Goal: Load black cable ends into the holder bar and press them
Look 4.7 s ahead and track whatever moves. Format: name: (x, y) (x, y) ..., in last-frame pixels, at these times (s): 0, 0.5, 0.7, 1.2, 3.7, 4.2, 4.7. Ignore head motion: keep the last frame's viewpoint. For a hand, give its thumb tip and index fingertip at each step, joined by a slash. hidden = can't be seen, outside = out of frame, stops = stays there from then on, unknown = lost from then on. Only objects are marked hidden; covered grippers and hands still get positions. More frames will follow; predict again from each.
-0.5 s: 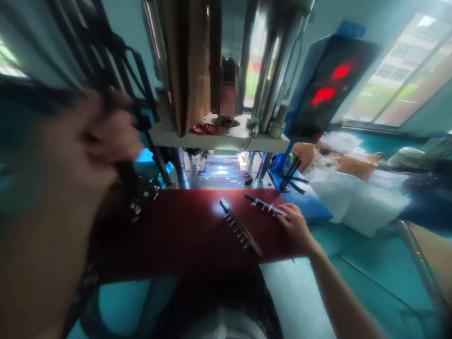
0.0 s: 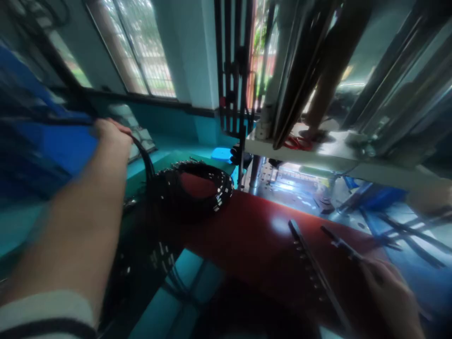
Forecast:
dark metal holder bar: (351, 252) (345, 247) (345, 249) (357, 256) (341, 240) stops
bunch of black cables: (279, 278) (279, 278) (279, 278) (279, 278) (307, 217) (302, 217) (301, 217)

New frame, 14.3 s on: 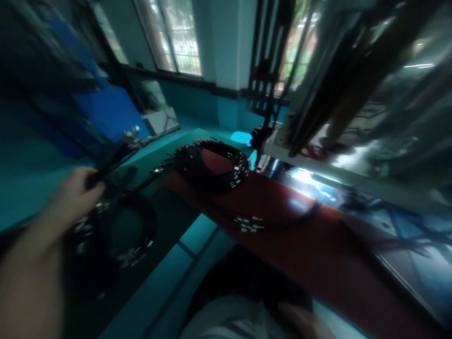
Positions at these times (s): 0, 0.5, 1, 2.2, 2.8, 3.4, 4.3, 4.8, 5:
dark metal holder bar: (378, 264) (378, 264) (378, 264) (365, 255) (406, 297) (370, 267) (370, 271) (370, 272) (367, 267)
bunch of black cables: (211, 218) (318, 258) (335, 247) (351, 256) (351, 265) (343, 281) (347, 277) (348, 265) (348, 271)

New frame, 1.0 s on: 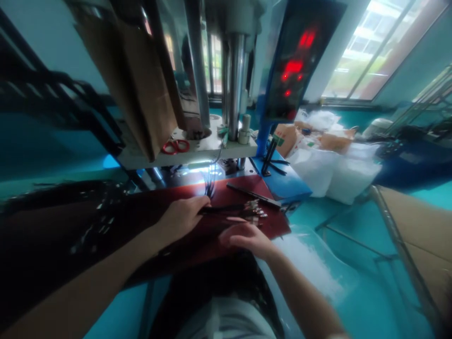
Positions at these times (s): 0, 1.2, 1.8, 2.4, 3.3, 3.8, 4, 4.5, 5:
dark metal holder bar: (253, 195) (247, 195) (269, 202) (251, 201) stops
bunch of black cables: (215, 210) (227, 207) (230, 212) (234, 225) (234, 221) (229, 214) (232, 217) stops
left hand: (206, 212)/(210, 212) (245, 196)/(244, 203) (247, 206)/(241, 208) (251, 223)/(250, 227) (251, 218)/(247, 222) (246, 204)/(244, 205) (250, 212)/(250, 213) stops
right hand: (230, 237)/(225, 224) (251, 192)/(245, 187) (266, 217)/(266, 216) (256, 210)/(249, 219) (257, 213)/(254, 203) (257, 213)/(254, 203) (256, 213)/(252, 204) stops

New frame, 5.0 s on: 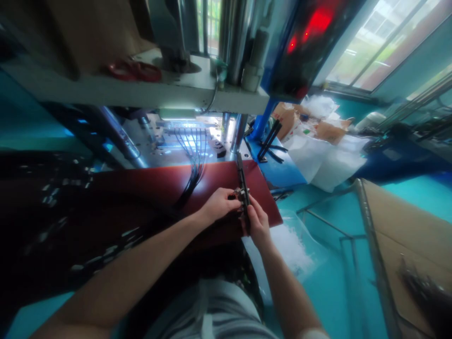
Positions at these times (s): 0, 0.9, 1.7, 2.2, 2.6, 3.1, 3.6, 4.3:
bunch of black cables: (222, 207) (224, 206) (222, 205) (218, 206) (220, 205) (216, 205) (216, 208) (209, 207)
left hand: (241, 203)/(240, 206) (241, 198)/(240, 202) (240, 189)/(236, 192) (236, 187)/(231, 192) (234, 181)/(229, 185) (233, 183)/(227, 188) (216, 161)/(219, 171) (226, 180)/(220, 188)
right hand: (248, 205)/(244, 193) (251, 207)/(246, 194) (252, 205)/(246, 193) (245, 207)/(240, 194) (250, 207)/(244, 195) (244, 208)/(239, 195) (248, 206)/(243, 195) (240, 208)/(233, 197)

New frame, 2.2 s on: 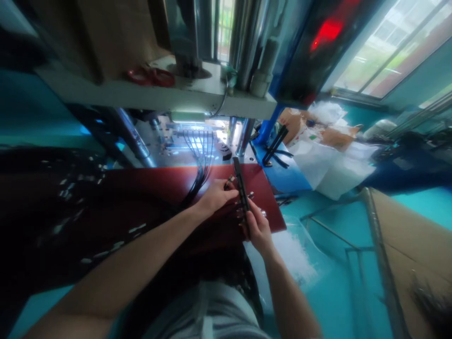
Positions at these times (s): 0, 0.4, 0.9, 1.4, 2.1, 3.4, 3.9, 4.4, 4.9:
dark metal holder bar: (242, 195) (247, 198) (242, 196) (247, 197) (239, 199) (244, 213) stops
dark metal holder bar: (193, 133) (193, 133) (193, 133) (193, 133) (193, 133) hidden hidden hidden (225, 143)
bunch of black cables: (198, 182) (198, 182) (198, 182) (198, 182) (198, 182) (196, 167) (194, 166) (202, 163) (227, 187)
bunch of black cables: (222, 208) (224, 208) (220, 207) (220, 211) (213, 209) (200, 209) stops
left hand: (241, 191)/(235, 195) (239, 185)/(234, 188) (237, 186)/(231, 191) (222, 164)/(224, 174) (230, 183)/(225, 191) (207, 160)/(208, 160) (206, 155)/(209, 157) (207, 146)/(218, 151) (240, 171)/(243, 179)

